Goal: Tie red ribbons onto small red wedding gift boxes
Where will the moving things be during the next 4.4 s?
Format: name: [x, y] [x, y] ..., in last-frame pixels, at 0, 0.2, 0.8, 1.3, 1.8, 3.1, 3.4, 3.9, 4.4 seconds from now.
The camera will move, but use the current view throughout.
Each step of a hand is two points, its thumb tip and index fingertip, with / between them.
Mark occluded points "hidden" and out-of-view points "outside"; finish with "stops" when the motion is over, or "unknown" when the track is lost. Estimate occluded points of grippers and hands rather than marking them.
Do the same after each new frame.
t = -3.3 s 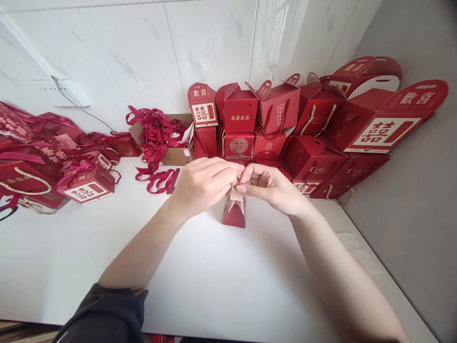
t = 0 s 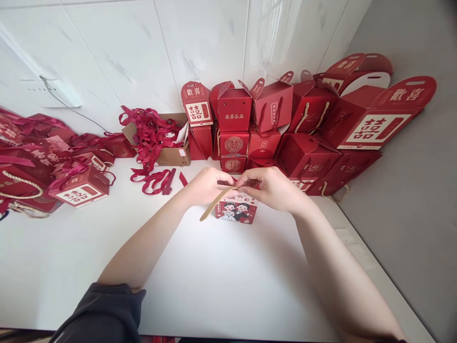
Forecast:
red gift box with cartoon bride and groom: [236, 207] [238, 210] [234, 221] [230, 215] [231, 211] [234, 214] [233, 215] [237, 222] [239, 226]
gold handle strap: [216, 202] [213, 216] [189, 222] [206, 196] [211, 171] [232, 163] [248, 195] [249, 194] [251, 198]
left hand: [242, 194]/[234, 195] [239, 201]/[233, 199] [225, 225]/[229, 217] [232, 195]/[215, 190] [227, 199]/[223, 207] [232, 192]/[225, 205] [233, 194]/[228, 205] [234, 199]/[235, 209] [238, 202]/[239, 213]
right hand: [242, 189]/[237, 191] [243, 191]/[234, 196] [235, 214]/[227, 220] [238, 195]/[241, 198] [238, 195]/[239, 196] [235, 176]/[231, 165] [245, 182]/[231, 191] [253, 207]/[258, 197] [258, 208]/[262, 200]

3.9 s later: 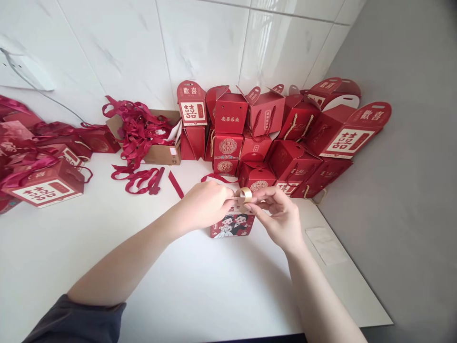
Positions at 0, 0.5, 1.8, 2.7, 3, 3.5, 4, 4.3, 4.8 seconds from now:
red gift box with cartoon bride and groom: [233, 221] [235, 225] [240, 219] [247, 210] [244, 209] [244, 212] stops
gold handle strap: [246, 193] [247, 197] [249, 189] stops
left hand: [230, 198]/[230, 209] [234, 201]/[233, 213] [245, 201]/[243, 205] [250, 198]/[254, 195] [246, 194]/[249, 194] [247, 197]/[250, 198] [249, 198]/[251, 196] [249, 198]/[252, 198] [248, 198]/[250, 200]
right hand: [249, 206]/[254, 197] [254, 207]/[257, 200] [252, 199]/[251, 205] [260, 197]/[260, 182] [251, 199]/[253, 192] [252, 200]/[253, 195] [253, 200]/[253, 194] [254, 199]/[253, 195] [254, 197]/[252, 198]

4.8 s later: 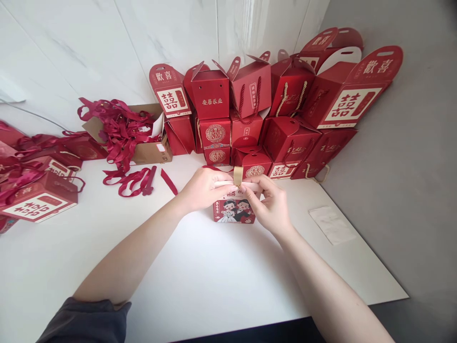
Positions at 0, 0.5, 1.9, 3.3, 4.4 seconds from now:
left hand: [238, 189]/[241, 190] [241, 190]/[244, 186] [235, 196]/[236, 194] [234, 188]/[239, 187] [240, 190]/[234, 196]

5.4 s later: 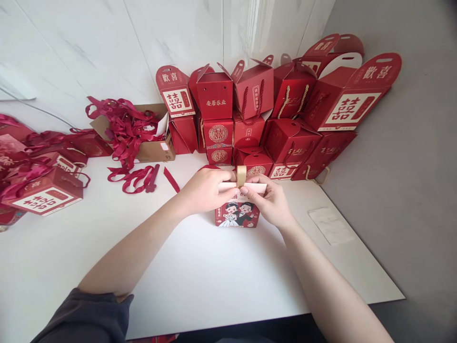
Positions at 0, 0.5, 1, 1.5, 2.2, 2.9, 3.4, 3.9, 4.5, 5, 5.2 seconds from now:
red gift box with cartoon bride and groom: [238, 209] [236, 211] [234, 208] [229, 201] hidden outside outside stops
gold handle strap: [241, 175] [238, 179] [235, 177] [227, 162] hidden hidden hidden hidden hidden hidden hidden
red handle strap with flower-shaped end: [153, 178] [153, 178] [153, 178] [153, 178] [153, 178] [153, 178] [153, 178] [153, 178] [151, 178] [154, 156] [173, 118]
left hand: [236, 190]/[239, 190] [235, 194]/[231, 196] [241, 177]/[238, 178] [219, 203]/[222, 191] outside unknown
right hand: [242, 189]/[245, 190] [240, 192]/[243, 194] [250, 181]/[246, 196] [234, 194]/[232, 194] [223, 214]/[221, 212] [220, 219]/[219, 220] [221, 210]/[219, 216] [212, 208]/[208, 210] [190, 213]/[185, 216] [190, 183]/[185, 186] [188, 147]/[187, 154]

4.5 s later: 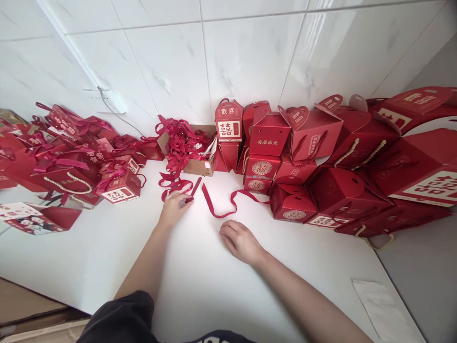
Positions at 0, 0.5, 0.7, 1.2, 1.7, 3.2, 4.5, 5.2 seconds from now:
red handle strap with flower-shaped end: [194, 190] [204, 176] [233, 157] [281, 186] [289, 192] [245, 197] [255, 176] [234, 190]
left hand: [193, 202]/[193, 198] [190, 181]/[191, 176] [215, 171]/[212, 164] [260, 205]/[261, 197] [262, 213]/[258, 210] [256, 197]/[259, 203] [261, 203]/[260, 198] [255, 204]/[258, 202]
right hand: [225, 237]/[219, 238] [233, 215]/[228, 215] [244, 193]/[239, 194] [264, 201]/[263, 202] [270, 211]/[265, 214] [267, 200]/[263, 202] [268, 199]/[265, 199] [268, 203]/[263, 201]

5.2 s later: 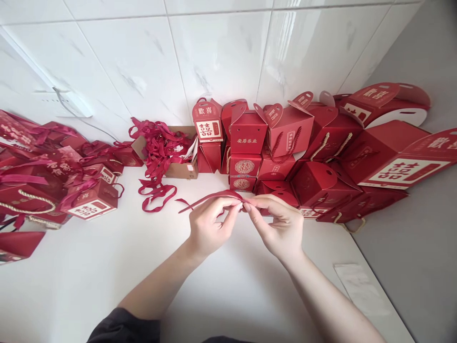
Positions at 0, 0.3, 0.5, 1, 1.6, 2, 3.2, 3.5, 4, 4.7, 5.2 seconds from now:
red handle strap with flower-shaped end: [214, 195] [213, 190] [215, 188] [232, 186] [235, 231] stops
plain red tapered gift box: [209, 157] [209, 157] [209, 157] [209, 157] [209, 157] [213, 153] [218, 167] [212, 188] [226, 199] [264, 230] [254, 223]
left hand: [236, 207]/[239, 206] [236, 206]/[236, 202] [234, 205]/[237, 204] [238, 198]/[237, 207] [210, 172]/[207, 168] [220, 153]/[201, 144] [218, 155]/[202, 143] [211, 159]/[202, 156] unknown
right hand: [248, 206]/[244, 204] [250, 205]/[242, 198] [250, 204]/[240, 200] [249, 205]/[242, 203] [286, 190]/[284, 187] [290, 191]/[288, 188] [291, 192]/[286, 191] [287, 194]/[280, 195] [269, 203]/[261, 195] [253, 214]/[244, 213] [277, 202]/[268, 201]

